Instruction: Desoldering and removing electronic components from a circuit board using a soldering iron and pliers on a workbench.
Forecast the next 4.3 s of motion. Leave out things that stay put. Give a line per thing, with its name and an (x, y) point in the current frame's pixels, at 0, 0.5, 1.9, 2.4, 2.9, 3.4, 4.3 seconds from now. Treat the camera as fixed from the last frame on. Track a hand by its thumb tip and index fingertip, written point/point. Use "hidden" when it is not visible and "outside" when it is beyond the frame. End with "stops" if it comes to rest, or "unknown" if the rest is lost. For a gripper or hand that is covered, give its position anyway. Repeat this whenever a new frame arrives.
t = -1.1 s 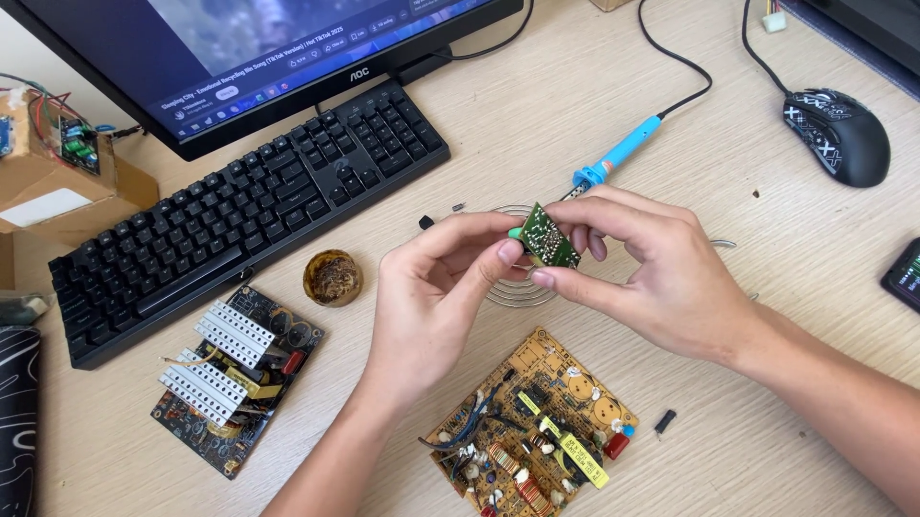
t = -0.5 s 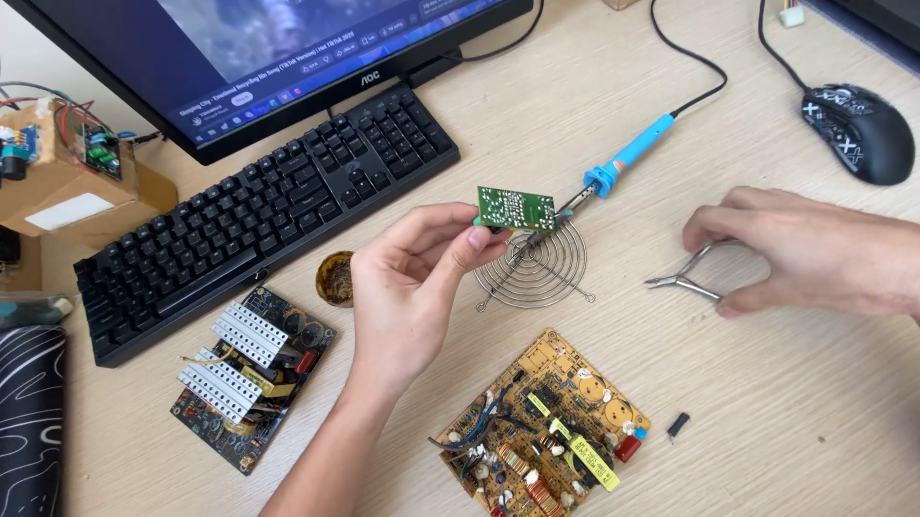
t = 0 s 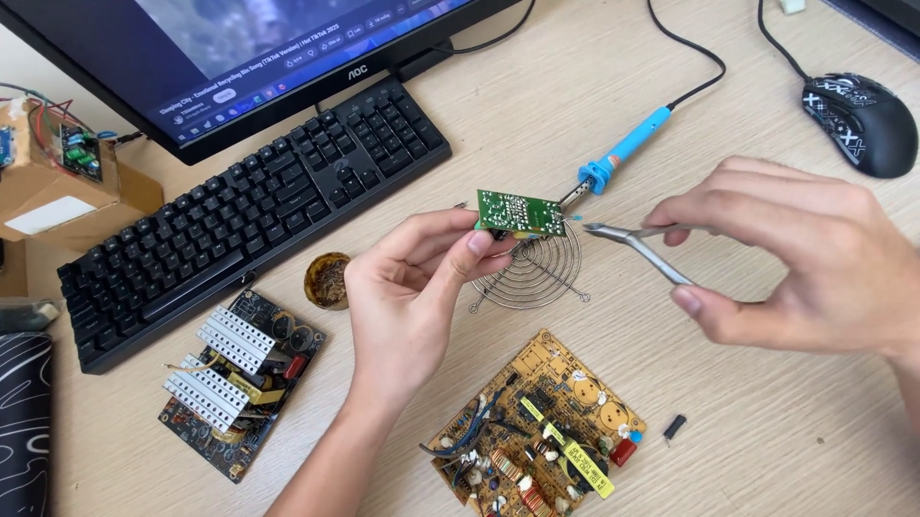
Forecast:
small green circuit board: (520, 214) (539, 231) (545, 245) (549, 244) (548, 244) (548, 243) (560, 251)
silver metal cutting pliers: (640, 243) (629, 252) (616, 250) (620, 245) (617, 251) (614, 252) (611, 258)
left hand: (483, 243)/(485, 222) (499, 254)/(501, 230) (507, 259)/(509, 235) (509, 257)/(511, 234) (509, 259)/(511, 235) (509, 256)/(511, 236) (519, 264)/(525, 243)
right hand: (669, 286)/(652, 222) (649, 292)/(636, 228) (629, 279)/(600, 236) (635, 264)/(606, 227) (628, 273)/(603, 229) (623, 274)/(603, 224) (620, 279)/(596, 233)

